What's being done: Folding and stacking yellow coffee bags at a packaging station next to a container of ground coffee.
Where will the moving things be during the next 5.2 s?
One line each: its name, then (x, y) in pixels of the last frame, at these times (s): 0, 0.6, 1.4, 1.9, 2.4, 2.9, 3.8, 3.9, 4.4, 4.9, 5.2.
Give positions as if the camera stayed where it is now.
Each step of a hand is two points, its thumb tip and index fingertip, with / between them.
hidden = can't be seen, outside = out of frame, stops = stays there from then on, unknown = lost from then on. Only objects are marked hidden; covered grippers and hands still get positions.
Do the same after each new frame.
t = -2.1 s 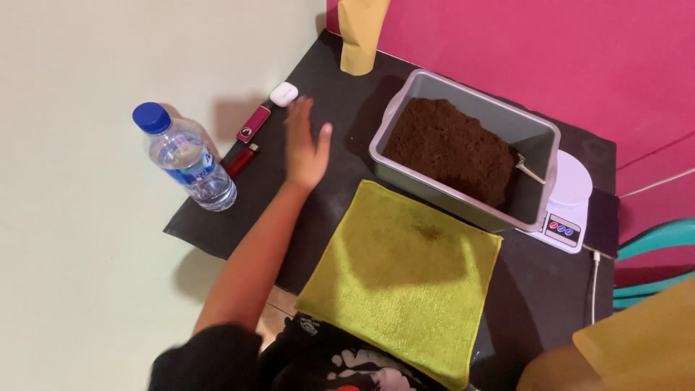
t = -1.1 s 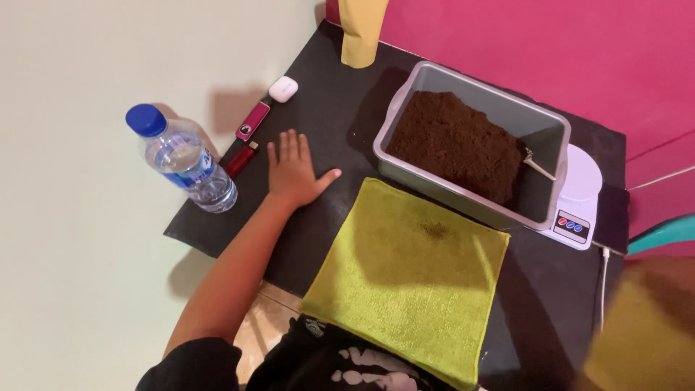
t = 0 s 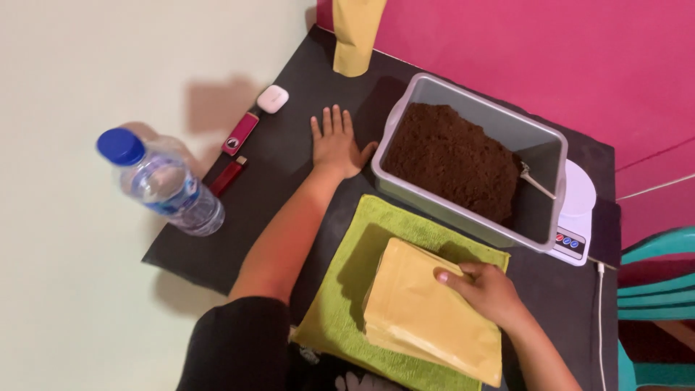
stack of flat yellow coffee bags: (432, 311) (429, 310) (418, 298) (421, 301) (420, 305) (421, 306) (421, 296) (424, 296) (426, 306) (426, 312) (429, 319)
yellow stand-up coffee pouch: (356, 30) (356, 30) (356, 30) (349, 13) stops
left hand: (376, 143)/(344, 112) (336, 160)/(310, 133) (350, 84)/(350, 61) (340, 51)/(351, 81) (382, 34)/(386, 27) (376, 135)/(353, 100) (394, 90)/(400, 75) (393, 89)/(399, 75) (367, 41)/(393, 42) (484, 34)/(466, 67) (515, 95)/(532, 83)

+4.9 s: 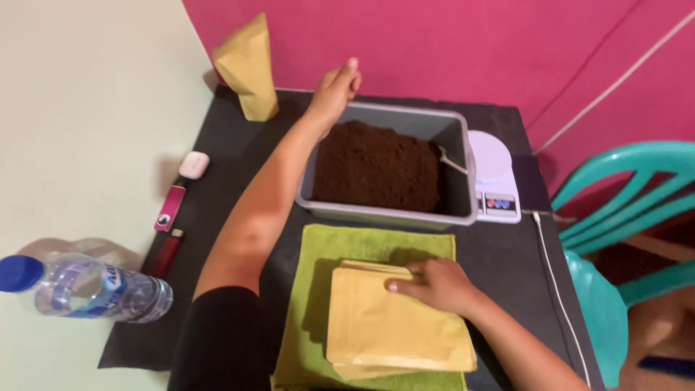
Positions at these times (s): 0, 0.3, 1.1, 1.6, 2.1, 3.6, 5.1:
stack of flat yellow coffee bags: (396, 320) (400, 327) (398, 323) (397, 321) (410, 283) (263, 197) (267, 199)
left hand: (353, 60)/(352, 90) (397, 104)/(408, 89) (398, 83)/(382, 117) (382, 72)/(396, 76) (351, 120)/(393, 125) (251, 207)/(242, 181) unknown
right hand: (388, 286)/(429, 287) (387, 292)/(429, 296) (388, 292)/(429, 294) (388, 293)/(422, 294) (436, 252)/(437, 264) (366, 323)/(356, 288) (379, 311)/(367, 267)

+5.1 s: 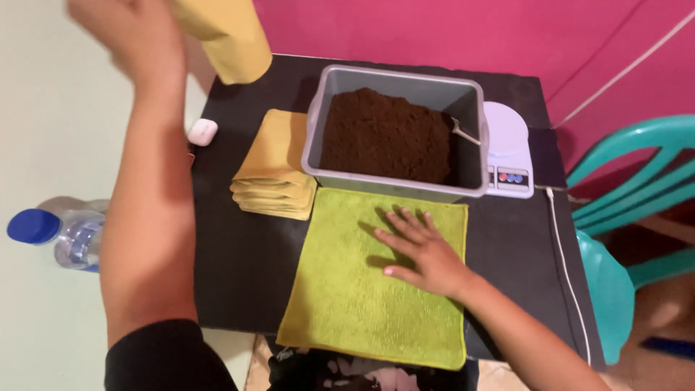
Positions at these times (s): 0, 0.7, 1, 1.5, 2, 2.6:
yellow stand-up coffee pouch: hidden (327, 240) (321, 242) (362, 256) (404, 227) (408, 256)
right hand: (384, 273)/(374, 231) (433, 233)/(431, 223) (438, 231)/(440, 225) (392, 299)/(389, 232) (396, 300)/(393, 247) (399, 296)/(397, 251)

